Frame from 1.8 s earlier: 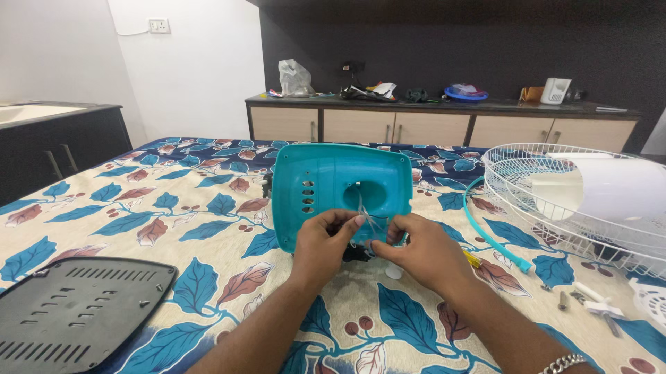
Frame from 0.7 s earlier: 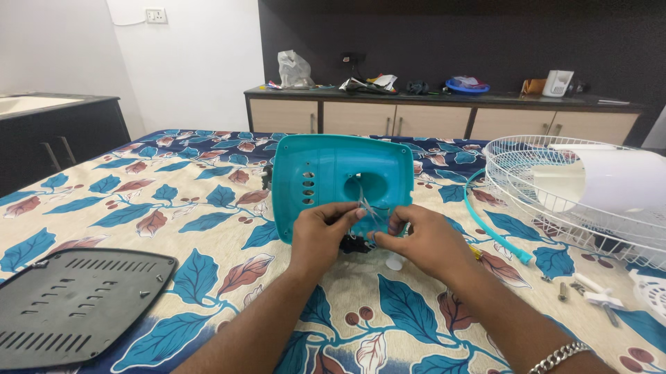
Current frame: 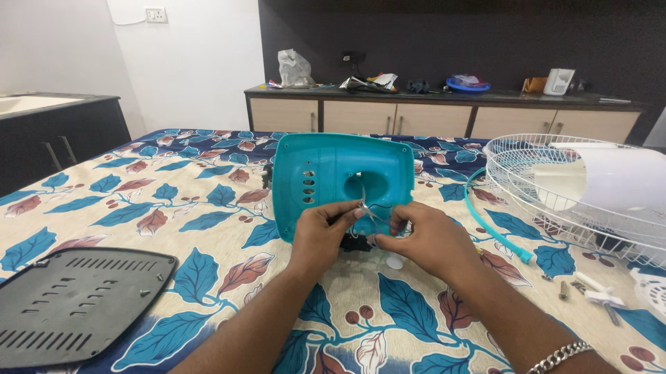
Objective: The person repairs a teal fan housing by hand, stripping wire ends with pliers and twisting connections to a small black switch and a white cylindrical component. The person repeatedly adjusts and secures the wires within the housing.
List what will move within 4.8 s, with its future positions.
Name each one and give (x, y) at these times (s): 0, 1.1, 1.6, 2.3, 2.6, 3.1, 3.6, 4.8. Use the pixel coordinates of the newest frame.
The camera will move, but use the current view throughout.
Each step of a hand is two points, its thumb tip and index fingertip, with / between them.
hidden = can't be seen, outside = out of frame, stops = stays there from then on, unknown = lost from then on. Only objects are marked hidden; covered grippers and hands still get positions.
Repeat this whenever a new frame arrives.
right hand: (378, 243)/(398, 235) (366, 241)/(388, 240) (366, 245)/(393, 240) (366, 238)/(390, 239) (366, 244)/(388, 240) (366, 243)/(390, 240) (372, 226)/(395, 241) (406, 199)/(411, 191)

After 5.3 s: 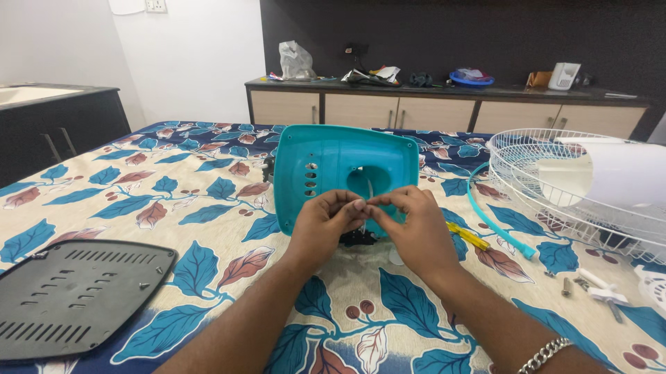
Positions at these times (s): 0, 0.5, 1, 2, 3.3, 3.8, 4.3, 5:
left hand: (358, 202)/(363, 203) (363, 207)/(357, 191) (359, 204)/(359, 202) (348, 209)/(349, 205) (353, 207)/(353, 215) (351, 215)/(350, 206) (349, 209)/(346, 213) (346, 212)/(338, 213)
right hand: (370, 211)/(372, 203) (366, 212)/(368, 207) (364, 213)/(368, 206) (362, 218)/(365, 210) (361, 220)/(363, 210) (364, 218)/(365, 210) (359, 220)/(362, 210) (357, 220)/(362, 210)

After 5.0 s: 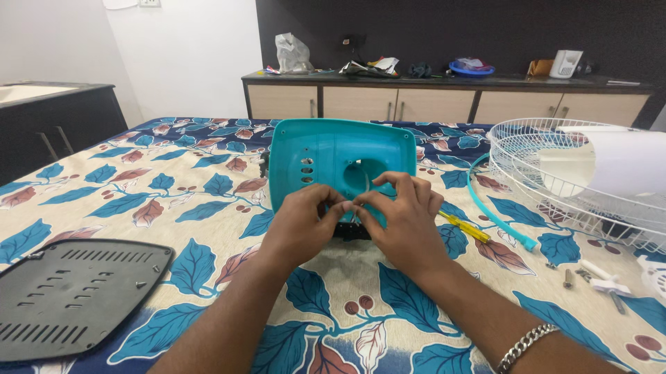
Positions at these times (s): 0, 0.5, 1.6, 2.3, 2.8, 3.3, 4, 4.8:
left hand: (344, 208)/(337, 210) (344, 211)/(343, 196) (350, 215)/(354, 199) (347, 208)/(340, 192) (352, 207)/(347, 205) (349, 218)/(346, 196) (342, 201)/(340, 197) (350, 208)/(348, 209)

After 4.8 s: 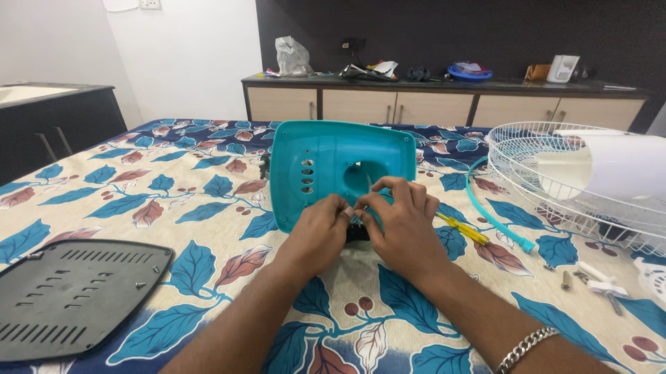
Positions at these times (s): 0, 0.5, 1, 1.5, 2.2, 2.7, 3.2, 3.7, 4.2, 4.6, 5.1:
small black switch: (356, 234) (356, 234) (356, 234) (356, 234) (349, 229) (350, 219) (340, 205) (338, 205) (348, 202) (348, 206) (344, 201)
bunch of thin fan wires: (355, 210) (356, 206) (357, 204) (357, 206) (362, 202) (366, 199) (366, 200) (362, 206) (363, 204) stops
left hand: (349, 209)/(346, 210) (350, 210)/(346, 214) (350, 213)/(349, 195) (346, 210)/(344, 210) (347, 243)/(339, 202) (345, 231)/(340, 200) (338, 211)/(326, 181) (331, 192)/(332, 169) (344, 202)/(343, 185) (346, 205)/(339, 181) (337, 196)/(336, 180)
right hand: (361, 218)/(360, 209) (362, 215)/(361, 205) (364, 212)/(364, 204) (362, 214)/(362, 208) (365, 210)/(366, 201) (370, 203)/(371, 195) (368, 205)/(370, 198) (363, 215)/(364, 209) (363, 213)/(364, 205) (363, 213)/(363, 204) (367, 210)/(370, 208)

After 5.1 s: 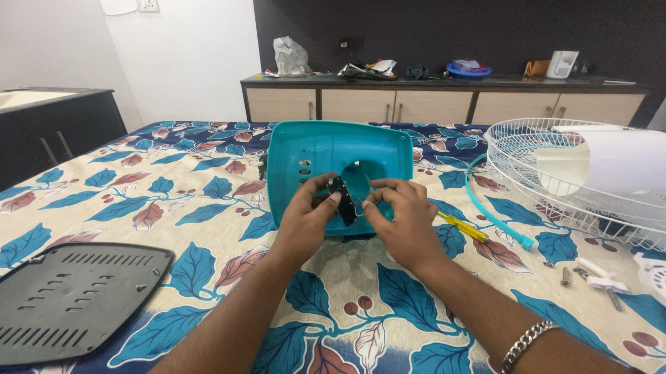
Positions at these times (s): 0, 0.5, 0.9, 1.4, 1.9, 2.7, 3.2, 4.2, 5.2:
small black switch: (342, 201) (348, 200) (350, 201) (351, 201) (352, 203) (354, 203) (352, 208) (347, 220) (349, 216)
left hand: (336, 196)/(334, 181) (343, 200)/(338, 182) (348, 205)/(344, 185) (347, 207)/(343, 186) (348, 209)/(346, 187) (353, 216)/(349, 191) (355, 221)/(349, 198) (351, 229)/(346, 214) (355, 227)/(344, 212)

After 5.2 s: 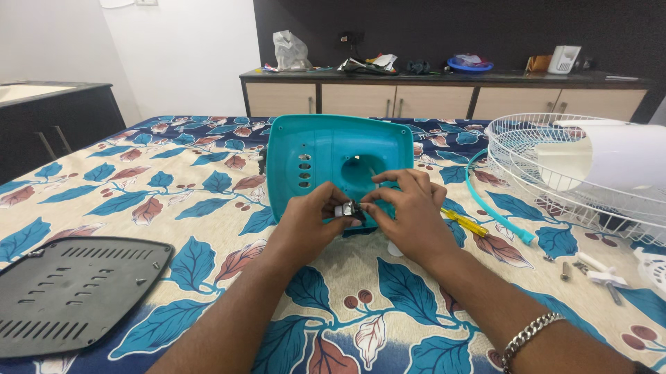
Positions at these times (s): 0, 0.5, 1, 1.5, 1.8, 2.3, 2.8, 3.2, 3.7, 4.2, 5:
left hand: (355, 221)/(344, 206) (355, 222)/(342, 203) (354, 220)/(344, 202) (351, 220)/(350, 202) (353, 208)/(355, 182) (355, 210)/(344, 182) (348, 211)/(352, 190) (348, 210)/(352, 193) (352, 201)/(337, 182) stops

